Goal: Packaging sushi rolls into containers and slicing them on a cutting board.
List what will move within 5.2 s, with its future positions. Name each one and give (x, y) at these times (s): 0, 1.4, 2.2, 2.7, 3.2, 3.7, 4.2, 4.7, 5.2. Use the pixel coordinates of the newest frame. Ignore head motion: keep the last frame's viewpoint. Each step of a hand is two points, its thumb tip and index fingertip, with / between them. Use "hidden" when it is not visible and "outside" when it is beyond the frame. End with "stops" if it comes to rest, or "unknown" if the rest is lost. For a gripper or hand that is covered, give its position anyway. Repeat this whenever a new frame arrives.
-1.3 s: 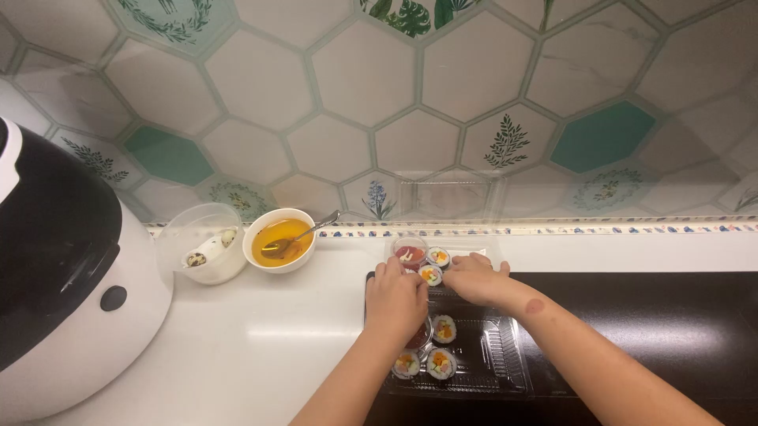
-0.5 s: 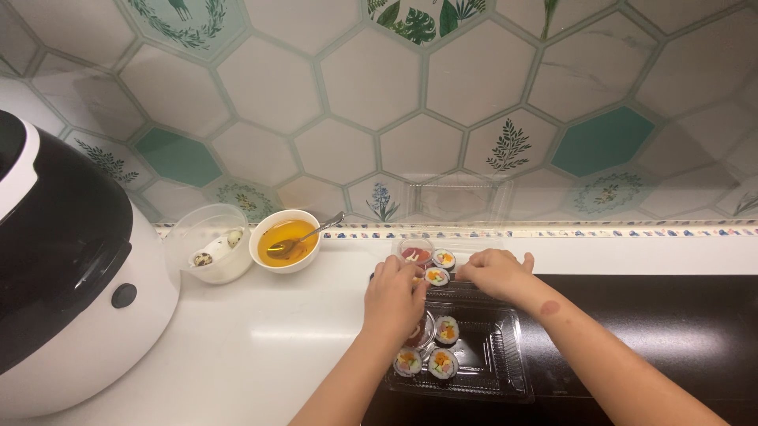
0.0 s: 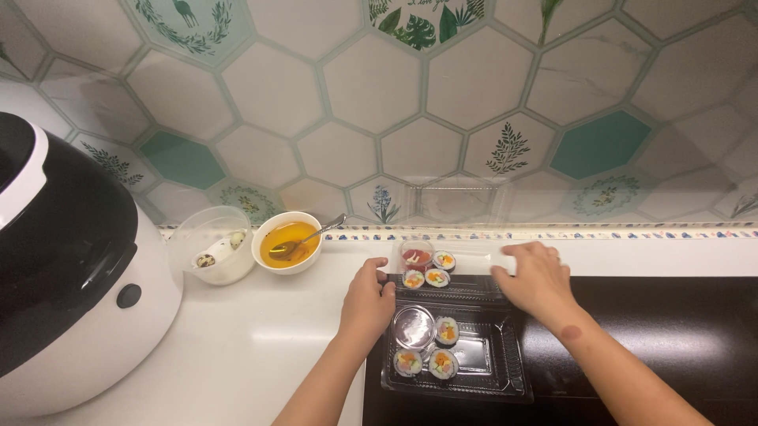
clear plastic clamshell container: (451, 267) (395, 302) hidden hidden hidden hidden hidden hidden hidden
left hand: (391, 287)/(383, 264) outside unknown
right hand: (495, 270)/(507, 252) (244, 369)/(283, 391) unknown

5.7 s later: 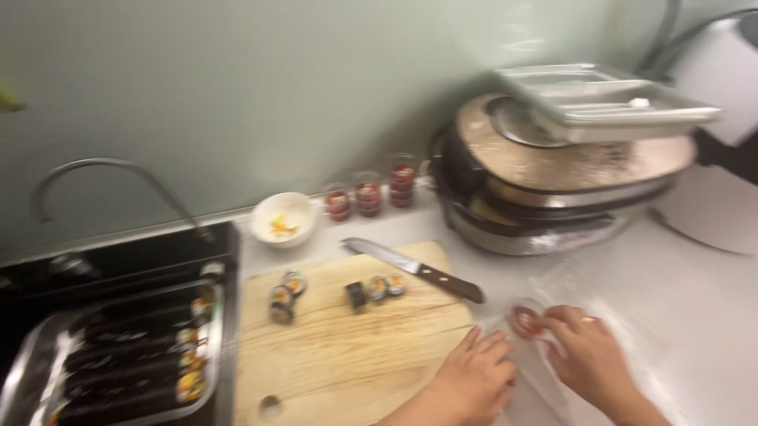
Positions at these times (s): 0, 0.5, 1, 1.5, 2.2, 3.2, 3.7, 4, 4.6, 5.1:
sushi roll slice: (355, 296) (355, 295) (366, 284) (566, 383) (563, 406) stops
sushi roll slice: hidden hidden hidden (362, 294) (362, 294) (430, 290) (552, 383) (547, 385) hidden hidden
left hand: (501, 398)/(503, 381) (348, 337)/(340, 327) (340, 336)/(337, 323) (516, 402)/(526, 379) (532, 409)/(540, 380) (382, 318)/(378, 298) (529, 381)/(523, 349) (532, 383)/(527, 350) (328, 306)/(325, 295) (307, 322)/(304, 306)
right hand: (548, 347)/(536, 320) (360, 305)/(337, 270) (359, 299)/(351, 252) (549, 392)/(570, 360) (584, 396)/(572, 368) (422, 309)/(425, 252) (541, 394)/(574, 344) (561, 387)/(571, 355) (336, 285)/(322, 262) (302, 286)/(289, 255)

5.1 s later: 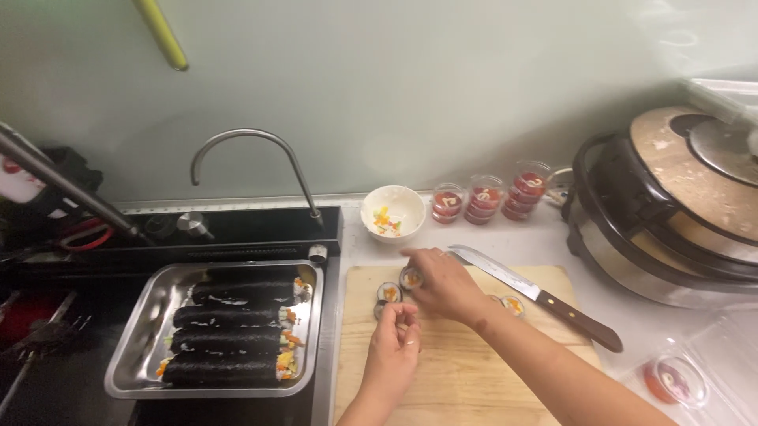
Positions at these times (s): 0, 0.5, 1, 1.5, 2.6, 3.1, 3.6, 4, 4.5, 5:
sushi roll slice: (411, 279) (472, 372) (472, 371) (489, 367) outside outside outside outside outside outside
sushi roll slice: (493, 311) (493, 311) (493, 311) (493, 311) (493, 311) (493, 311) (493, 311) (493, 311) (493, 311) (564, 336)
left hand: (417, 330)/(414, 312) (448, 364)/(456, 340) (458, 371)/(477, 353) (483, 386)/(485, 332) outside/(684, 409) (657, 425)/(660, 403) (659, 420)/(662, 400) outside/(673, 407) (471, 333)/(470, 318) (504, 337)/(501, 315)
right hand: (413, 290)/(404, 255) (482, 401)/(475, 335) (484, 397)/(486, 356) (500, 394)/(505, 363) outside outside/(702, 423) outside/(714, 425) outside/(709, 425) (531, 340)/(518, 292) (560, 354)/(588, 298)

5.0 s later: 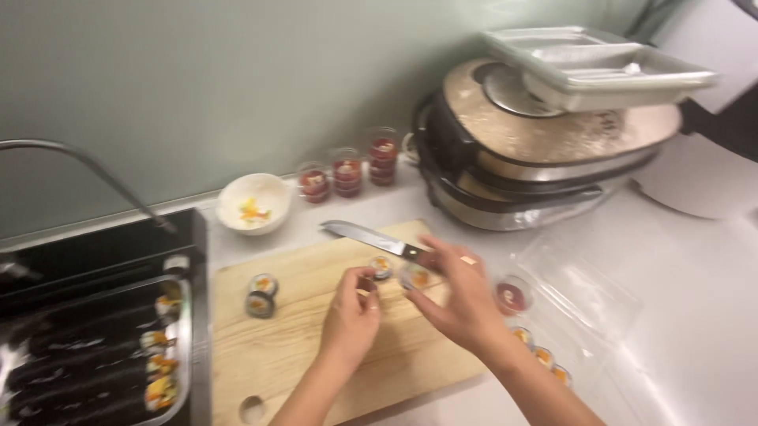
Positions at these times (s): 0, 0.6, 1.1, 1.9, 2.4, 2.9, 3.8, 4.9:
sushi roll slice: (559, 375) (559, 375) (559, 375) (559, 375) (559, 375) (559, 375) (559, 375) (587, 377)
sushi roll slice: (541, 356) (541, 356) (541, 356) (541, 356) (541, 356) (541, 356) (541, 356) (561, 363)
sushi roll slice: (521, 337) (521, 337) (521, 337) (521, 337) (521, 337) (521, 337) (521, 337) (544, 352)
sushi roll slice: (416, 278) (508, 329) hidden hidden hidden hidden (529, 341) (529, 341)
sushi roll slice: (380, 267) (380, 267) (380, 267) (472, 298) (492, 311) (486, 313) (514, 326) (514, 326)
left hand: (375, 294)/(370, 274) (489, 328)/(492, 305) (440, 303)/(442, 288) (411, 295)/(411, 276) (447, 309)/(450, 290) (464, 310)/(466, 292) (477, 308)/(477, 289) (541, 362)/(531, 336)
right hand: (411, 295)/(423, 240) (507, 339)/(542, 305) (487, 291)/(487, 277) (467, 313)/(462, 274) (493, 325)/(481, 283) (492, 321)/(489, 292) (597, 342)/(618, 331) (577, 382)/(568, 330)

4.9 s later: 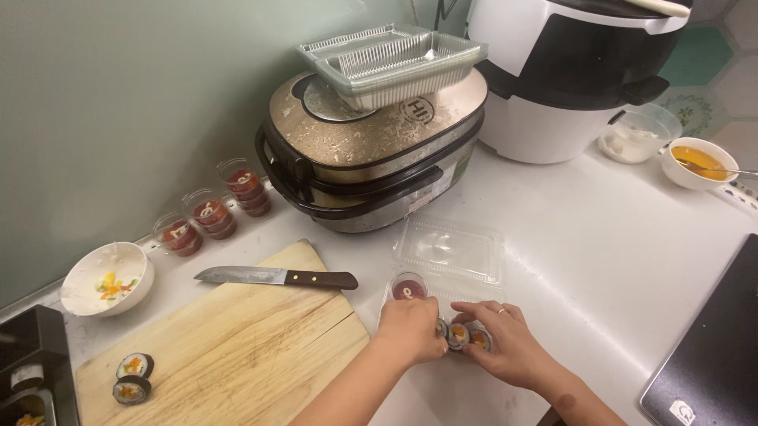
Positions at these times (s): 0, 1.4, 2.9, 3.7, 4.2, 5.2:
clear plastic clamshell container: (444, 292) (447, 294) outside outside outside hidden
small cup of red sauce: (409, 291) (409, 291) outside outside outside hidden
sushi roll slice: (478, 341) (480, 343) outside outside hidden hidden
sushi roll slice: (457, 335) (459, 335) outside outside hidden hidden
sushi roll slice: (441, 330) (438, 330) outside outside hidden hidden
sushi roll slice: (415, 328) (415, 328) outside outside hidden hidden
left hand: (439, 341)/(427, 319) (393, 293)/(392, 278) outside outside outside (399, 166)/(394, 168)
right hand: (466, 350)/(451, 304) (490, 304)/(490, 286) outside outside outside (413, 67)/(406, 72)

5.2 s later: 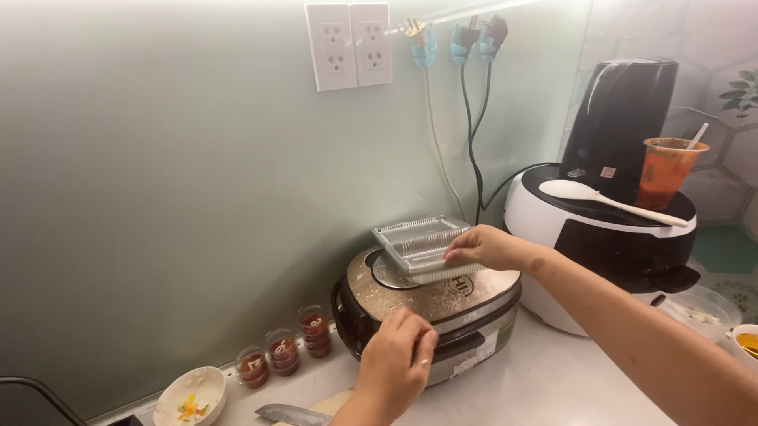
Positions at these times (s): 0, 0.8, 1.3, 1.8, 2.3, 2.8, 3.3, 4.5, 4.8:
clear plastic clamshell container: (429, 246) (445, 228) (542, 339) outside outside stops
small cup of red sauce: (313, 322) (313, 322) (313, 322) (313, 322) (313, 322) (300, 326) outside outside outside
left hand: (432, 336)/(428, 336) (448, 323)/(446, 270) outside/(445, 388) outside outside outside outside outside outside
right hand: (448, 258)/(444, 259) (441, 205)/(441, 205) (496, 414)/(489, 403) outside (323, 334)/(325, 343) (325, 330)/(323, 339) outside outside outside

